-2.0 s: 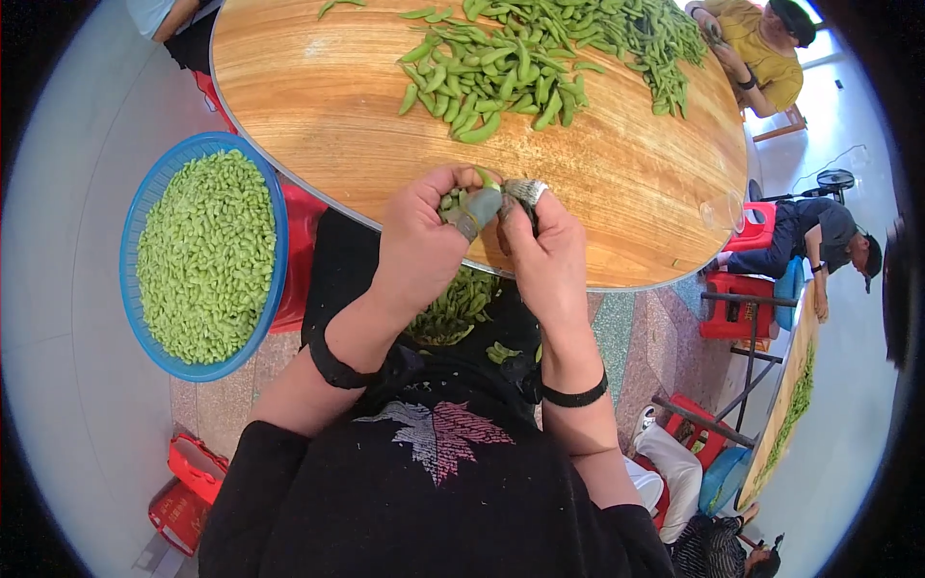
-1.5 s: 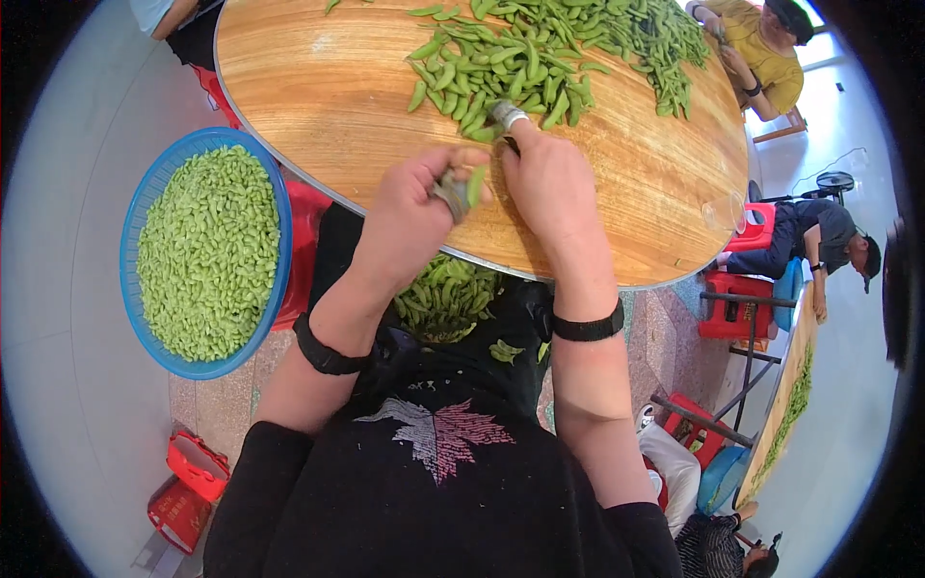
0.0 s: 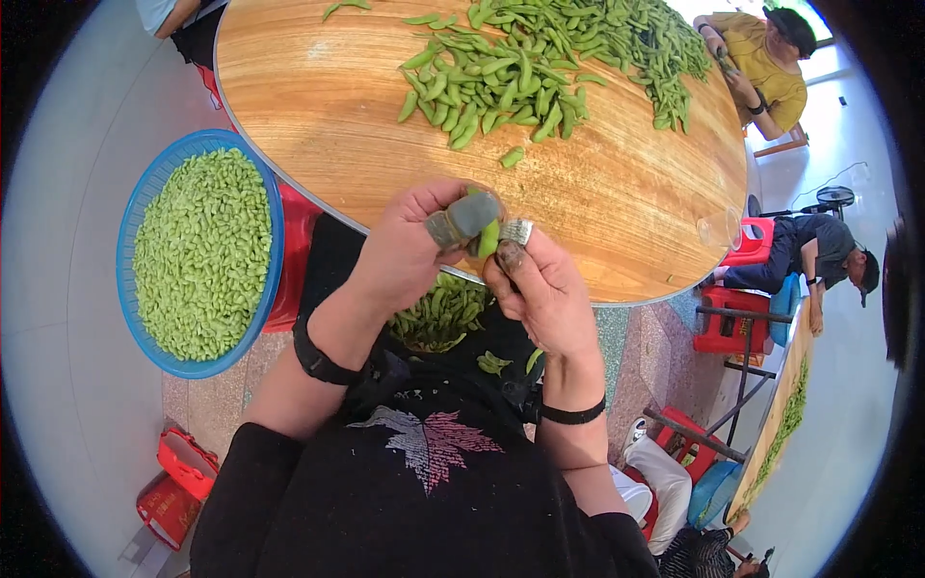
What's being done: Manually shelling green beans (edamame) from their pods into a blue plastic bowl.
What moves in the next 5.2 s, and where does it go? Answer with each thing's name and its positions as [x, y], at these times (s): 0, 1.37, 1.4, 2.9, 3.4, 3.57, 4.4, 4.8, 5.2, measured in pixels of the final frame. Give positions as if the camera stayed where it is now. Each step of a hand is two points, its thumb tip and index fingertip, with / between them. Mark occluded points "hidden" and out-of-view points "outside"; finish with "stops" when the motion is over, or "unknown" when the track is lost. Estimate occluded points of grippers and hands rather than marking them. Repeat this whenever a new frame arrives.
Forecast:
green edamame pod: [488, 236] [515, 239] [515, 240] [516, 238] hidden hidden hidden hidden hidden
short green edamame pod: [512, 156] [512, 156] [512, 156] [513, 157] [479, 213] [485, 238] [484, 233] [483, 231] [478, 244]
left hand: [482, 212]/[494, 208] [517, 237]/[531, 192] [518, 241]/[534, 199] [225, 181]/[234, 150] [433, 211]/[433, 178] [468, 222]/[475, 204] [488, 234]/[487, 210] [459, 207]/[465, 201] [464, 222]/[466, 218]
right hand: [508, 245]/[487, 254] [529, 203]/[528, 187] [530, 203]/[530, 187] [536, 188]/[539, 167] [491, 214]/[478, 212] [498, 226]/[483, 240] [501, 238]/[490, 244] [501, 236]/[505, 233] [512, 238]/[484, 258]

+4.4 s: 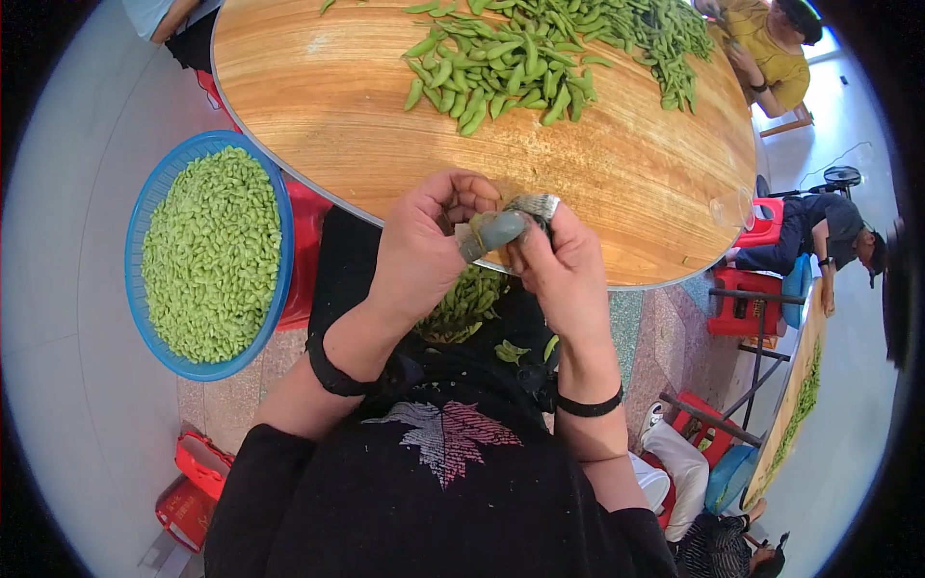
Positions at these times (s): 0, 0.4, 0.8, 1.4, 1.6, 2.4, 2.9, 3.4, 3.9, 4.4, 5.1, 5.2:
green edamame pod: hidden hidden hidden [559, 106] [559, 106] [559, 106] [549, 166] [531, 182] [533, 183] [524, 175] [579, 278] [579, 278]
green edamame pod: hidden hidden hidden hidden hidden hidden hidden hidden hidden hidden [554, 140] [537, 166]
handful of shelled green beans: hidden hidden hidden hidden hidden hidden hidden [478, 167] hidden hidden [485, 201] hidden
left hand: [505, 220]/[503, 195] [474, 192]/[480, 187] [480, 208]/[481, 203] [516, 214]/[510, 205] [515, 203]/[513, 191] [482, 192]/[504, 166] [508, 206]/[531, 182] [512, 179]/[506, 157] [515, 178]/[522, 166] [523, 197]/[531, 185] [530, 212]/[532, 196] [525, 191]/[531, 175]
right hand: [518, 223]/[507, 230] [518, 221]/[522, 218] [530, 223]/[502, 244] [523, 226]/[508, 235] [524, 216]/[511, 224] [554, 136]/[572, 153] [565, 189]/[552, 189] [555, 214]/[536, 233] [550, 214]/[528, 223] [551, 197]/[540, 208] [575, 170]/[592, 160] [563, 190]/[578, 183]

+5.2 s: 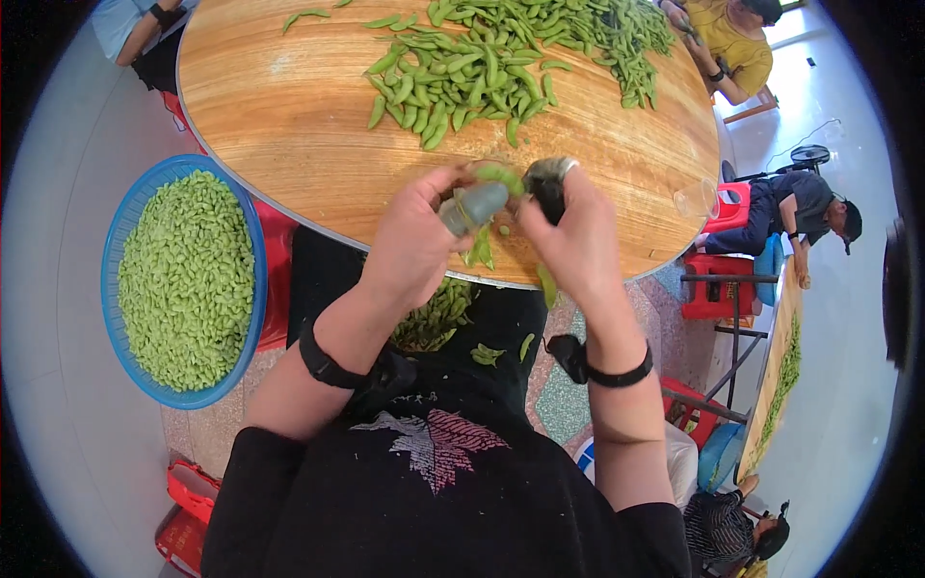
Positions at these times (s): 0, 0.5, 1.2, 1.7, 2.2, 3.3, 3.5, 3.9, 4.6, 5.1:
green edamame pod: [500, 176] [479, 191] [486, 193] [503, 232] [503, 264] [510, 188] [507, 334] hidden hidden hidden
green edamame pod: [512, 131] [512, 131] [512, 131] [512, 131] [512, 131] [512, 131] [512, 131] [498, 168] [489, 213] [486, 191]
left hand: [489, 202]/[495, 186] [477, 197]/[481, 182] [489, 218]/[505, 192] [497, 238]/[511, 179] [486, 246]/[511, 218] [467, 200]/[473, 190] [447, 184]/[457, 171] [469, 195]/[476, 156] [484, 191]/[470, 189] [485, 214]/[487, 197]
right hand: [527, 198]/[542, 190] [508, 224]/[488, 234] [516, 217]/[507, 224] [515, 205]/[506, 210] [521, 212]/[505, 208] [544, 177]/[537, 176] [532, 202]/[517, 193] [510, 166]/[513, 167] [513, 215]/[494, 236] [507, 216]/[495, 221]

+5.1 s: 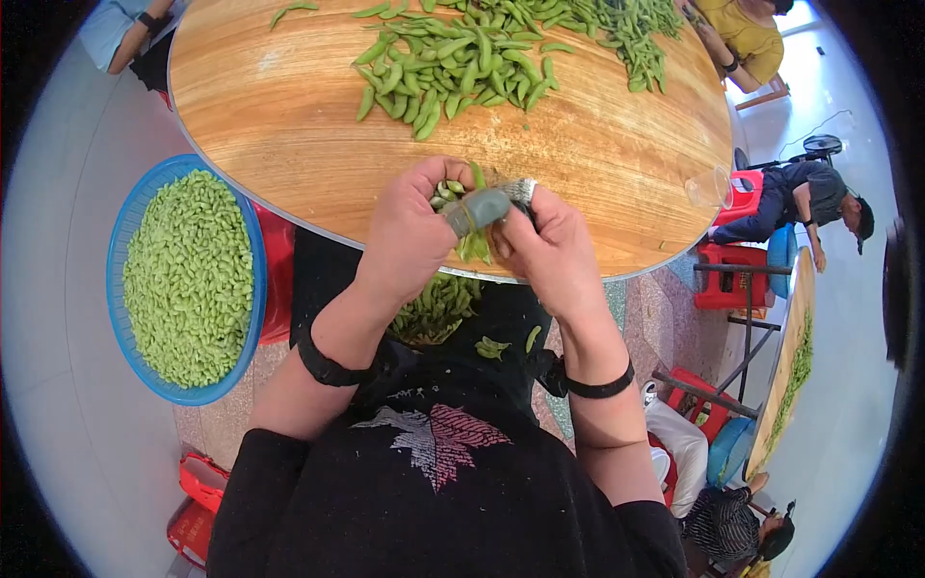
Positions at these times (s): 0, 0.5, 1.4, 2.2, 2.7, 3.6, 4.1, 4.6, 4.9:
green edamame pod: [478, 181] [512, 238] hidden hidden hidden hidden hidden hidden hidden
green edamame pod: hidden [531, 102] [491, 168] [491, 197] [496, 222] [575, 224] hidden hidden hidden
green edamame pod: hidden hidden hidden hidden hidden [492, 218] [492, 218] [476, 207] [470, 222]
handful of shelled green beans: [447, 192] hidden hidden hidden hidden [422, 160] hidden hidden hidden
left hand: [479, 205]/[480, 187] [483, 223]/[509, 211] [486, 197]/[491, 174] [493, 221]/[497, 175] [482, 237]/[502, 179] [454, 173]/[465, 158] [441, 190]/[453, 174] [463, 191]/[471, 178] [463, 193]/[473, 184]
right hand: [502, 207]/[489, 212] [559, 103]/[566, 94] [519, 212]/[505, 227] [527, 198]/[514, 208] [507, 224]/[490, 206] [586, 194]/[571, 186] [533, 224]/[548, 220] [490, 216]/[496, 207] [494, 225]/[474, 236]

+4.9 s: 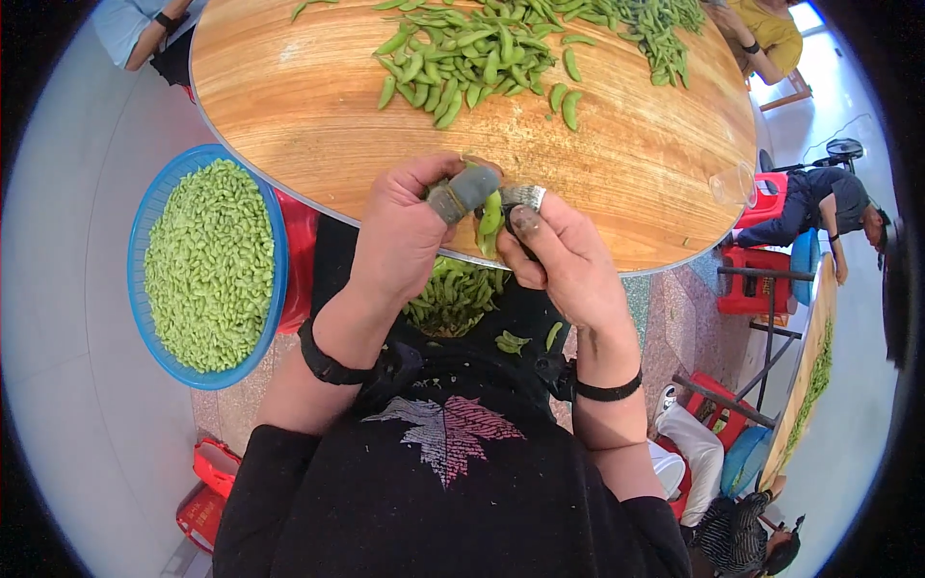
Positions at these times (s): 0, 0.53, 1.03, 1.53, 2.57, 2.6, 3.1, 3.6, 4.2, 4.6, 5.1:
green edamame pod: [491, 211] [485, 182] [494, 184] [499, 214] hidden hidden hidden hidden hidden hidden hidden
green edamame pod: [571, 110] [571, 110] [571, 110] [573, 103] [539, 174] [541, 173] [557, 191] [541, 152] [532, 192] [515, 209] [477, 295]
handful of shelled green beans: hidden [462, 194] hidden hidden hidden hidden hidden [495, 168] [487, 200] [473, 184] [211, 176]
left hand: [484, 182]/[494, 173] [512, 201]/[504, 191] [492, 179]/[510, 161] [479, 180]/[494, 153] [506, 169]/[503, 162] [505, 170]/[504, 160] [531, 178]/[536, 177] [534, 171]/[525, 140] [526, 210]/[540, 165] [495, 196]/[500, 172] [225, 174]/[224, 152]
right hand: [516, 215]/[495, 225] [525, 211]/[512, 207] [518, 193]/[517, 197] [580, 119]/[602, 119] [551, 211]/[534, 219] [552, 214]/[535, 222] [550, 226]/[547, 233] [547, 191]/[548, 189] [537, 172]/[535, 163] [534, 162]/[532, 149] [503, 274]/[494, 249]

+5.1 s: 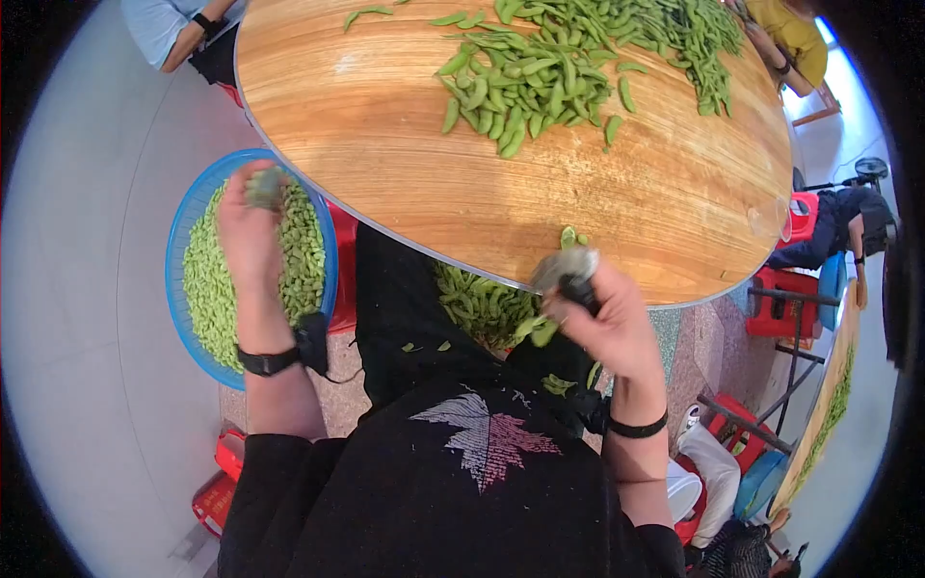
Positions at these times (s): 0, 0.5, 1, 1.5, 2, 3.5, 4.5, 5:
green edamame pod: [611, 129] [611, 129] [604, 123] [565, 216] [562, 239] [561, 238] [576, 219] [551, 227]
left hand: [274, 185]/[274, 162] [239, 157]/[230, 111] [540, 176]/[561, 146] [549, 201]/[553, 178] [559, 228]/[570, 211] [544, 218]/[546, 197] [571, 228]/[569, 213] [552, 212]/[559, 198]
right hand: [556, 304]/[550, 281] [631, 154]/[633, 138] [606, 140]/[610, 138] [589, 231]/[568, 254] [572, 250]/[559, 253] [581, 236]/[568, 258] [586, 239]/[587, 250] [573, 236]/[567, 231]

